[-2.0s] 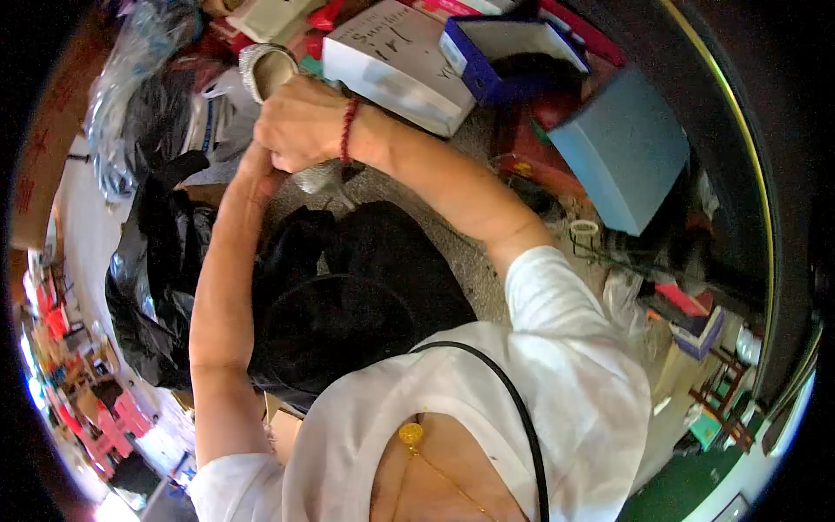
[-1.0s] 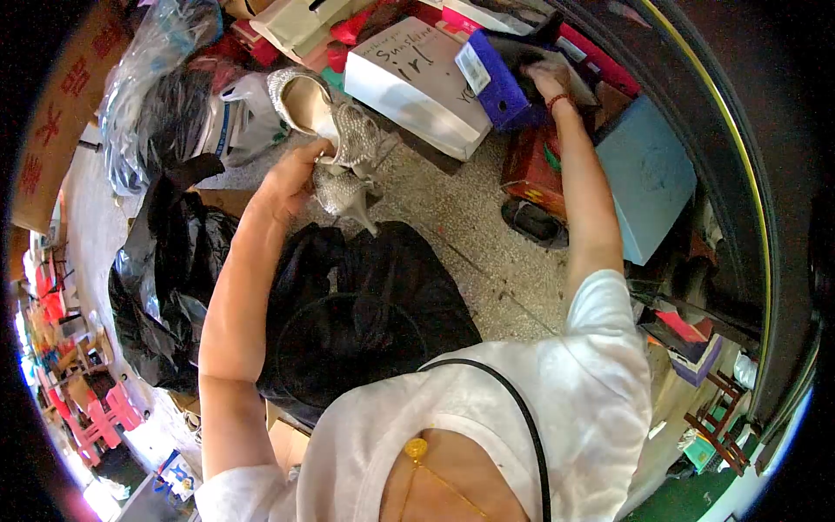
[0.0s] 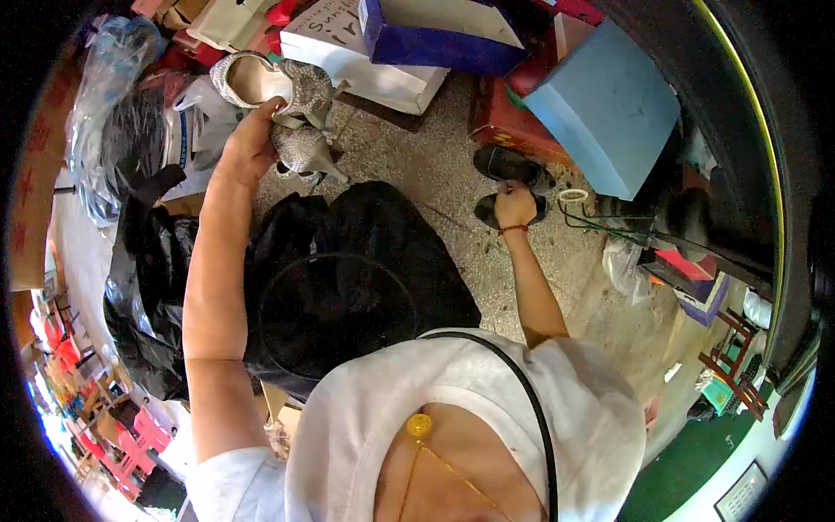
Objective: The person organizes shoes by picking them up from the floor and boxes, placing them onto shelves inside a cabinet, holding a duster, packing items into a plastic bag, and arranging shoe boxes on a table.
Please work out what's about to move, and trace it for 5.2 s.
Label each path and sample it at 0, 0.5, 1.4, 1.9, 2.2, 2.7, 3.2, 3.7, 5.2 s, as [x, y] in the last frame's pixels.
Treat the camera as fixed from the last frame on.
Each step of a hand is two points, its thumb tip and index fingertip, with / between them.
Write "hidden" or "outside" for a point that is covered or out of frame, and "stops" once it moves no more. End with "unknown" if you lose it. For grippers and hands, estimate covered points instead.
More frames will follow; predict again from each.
silver glitter high-heeled shoe: [271, 85] [277, 103] [46, 141] hidden hidden hidden hidden hidden hidden
silver glitter high-heeled shoe: [304, 149] [303, 170] [158, 467] hidden hidden outside [732, 483] [762, 452] hidden
black shoe: [506, 210] [488, 199] [581, 419] outside outside hidden hidden hidden hidden
black shoe: [510, 166] [496, 165] [629, 432] outside outside hidden hidden hidden hidden
left hand: [283, 97]/[296, 99] [292, 120]/[303, 130] [47, 340]/[122, 310] unknown
right hand: [505, 177]/[510, 181] [484, 189]/[494, 180] [571, 394]/[575, 384] outside outside outside unknown

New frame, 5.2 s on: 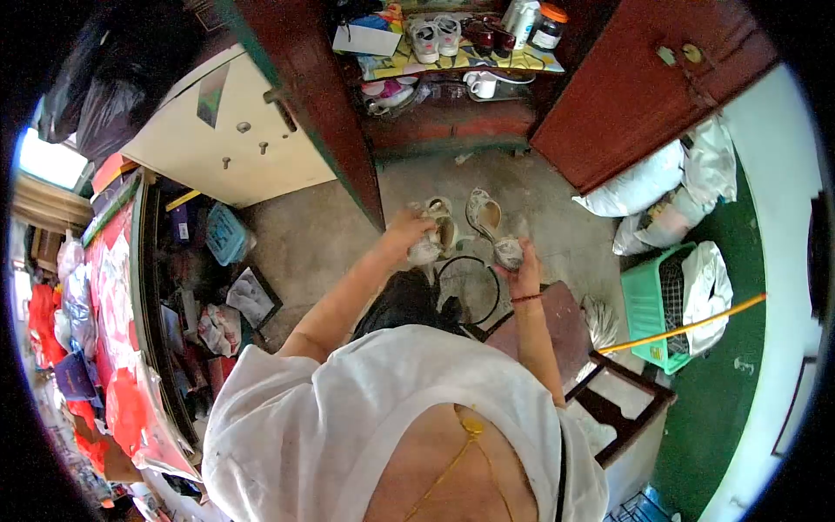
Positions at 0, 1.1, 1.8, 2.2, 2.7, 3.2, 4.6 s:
silver glitter high-heeled shoe: [424, 244] [427, 77] [409, 66] [408, 52] [419, 51] [419, 39] outside
pale green strappy sandal: [445, 232] [431, 72] [412, 59] [411, 43] [427, 40] outside hidden
pale green strappy sandal: [434, 210] [411, 57] [389, 45] [387, 33] [409, 43] [428, 29] outside
left hand: [437, 225]/[425, 216] [420, 57]/[406, 62] [404, 43]/[390, 49] [395, 28]/[384, 37] [411, 26]/[407, 32] [419, 17]/[412, 15] outside

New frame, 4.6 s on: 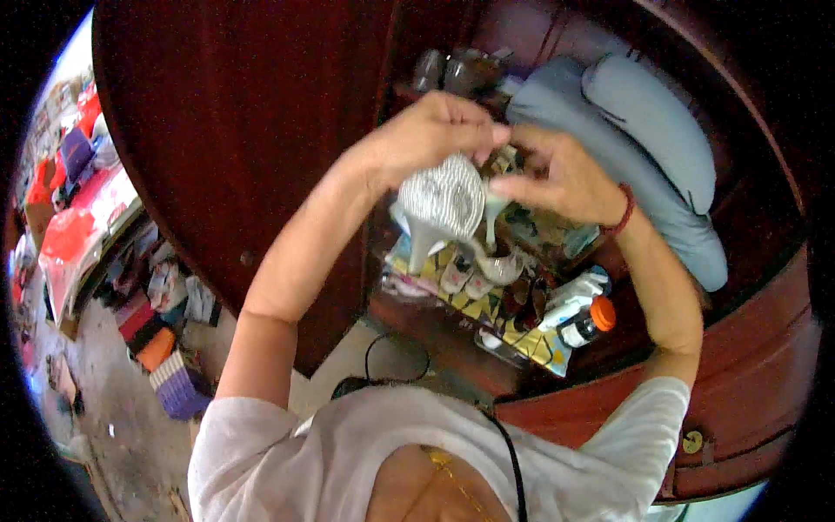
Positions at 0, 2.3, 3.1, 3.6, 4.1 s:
silver glitter high-heeled shoe: [446, 206] hidden hidden outside outside
pale green strappy sandal: [498, 183] [694, 12] stops

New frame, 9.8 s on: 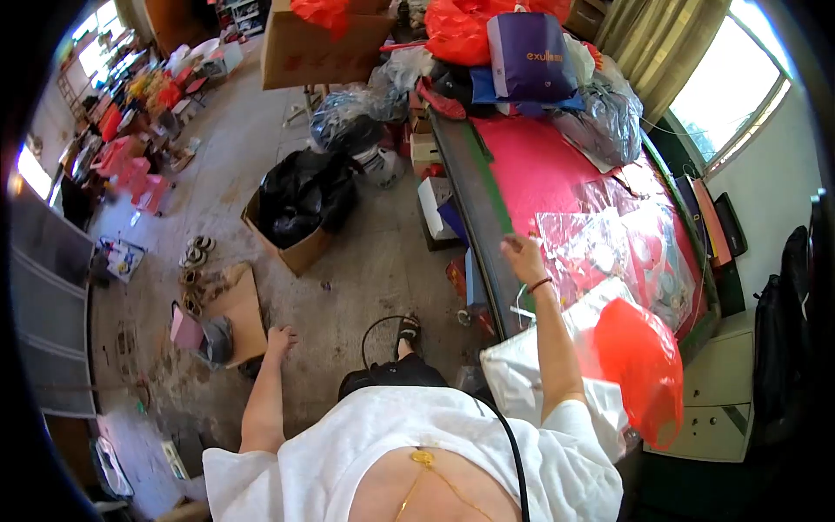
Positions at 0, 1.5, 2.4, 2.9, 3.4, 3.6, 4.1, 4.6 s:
purple tote bag: [530, 57] [536, 76] [606, 239] [604, 248] stops
large red plastic bag: [470, 29] [470, 29] [470, 24] [471, 36] [458, 19] [456, 18] [463, 20] [477, 15]
flat blue plastic package: [502, 94] [502, 94] [502, 94] [502, 94] [522, 101] [535, 112] [542, 151] [546, 180]
red long-handled duster: hidden [407, 50] [407, 50] [407, 50] [407, 50] [407, 50] [407, 50] [461, 49]
left hand: [288, 330]/[291, 329] [398, 98]/[399, 103] [465, 50]/[480, 37] [469, 19]/[474, 18] outside stops
right hand: [503, 244]/[506, 238] [499, 59]/[508, 62] [567, 139]/[582, 133] [474, 97]/[482, 100] [498, 86]/[497, 96] [516, 85]/[517, 93] [488, 70]/[493, 74] [446, 36]/[447, 40]

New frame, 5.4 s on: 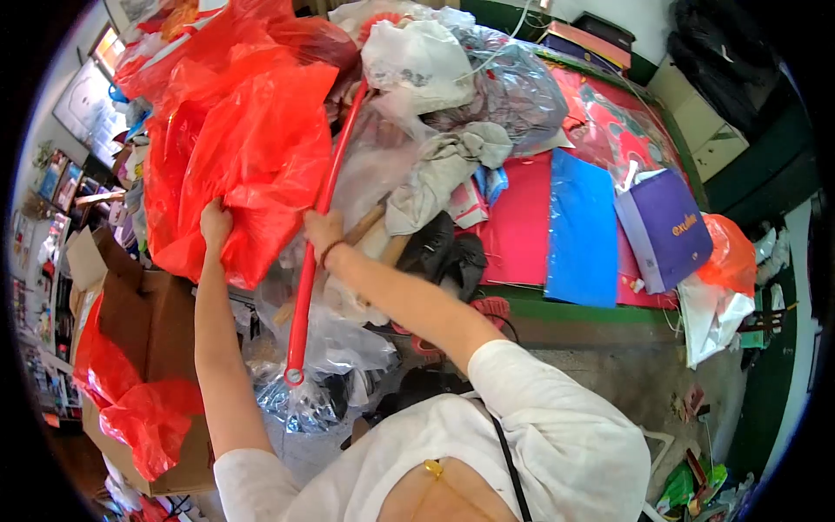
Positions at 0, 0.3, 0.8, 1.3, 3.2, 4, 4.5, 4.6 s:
large red plastic bag: [239, 163] [255, 173] [272, 172] [266, 138] stops
red long-handled duster: [327, 196] [449, 173] [629, 267] [694, 363] [737, 386] [746, 384] [760, 335] [763, 321]
small orange-red plastic bag: [728, 254] [728, 254] [728, 254] [728, 254] [688, 275] [704, 298] stops
left hand: [224, 207]/[223, 201] [271, 231]/[268, 225] [333, 261]/[328, 249] [723, 314]/[718, 307] [678, 308]/[677, 305] [763, 356]/[756, 362] [778, 329]/[776, 333] [779, 321]/[778, 324]
right hand: [308, 210]/[307, 217] [429, 155]/[434, 162] [664, 304]/[645, 309] [712, 447]/[704, 439] [759, 447]/[755, 445] [768, 428]/[766, 424] [780, 387]/[777, 385] [781, 382]/[779, 379]

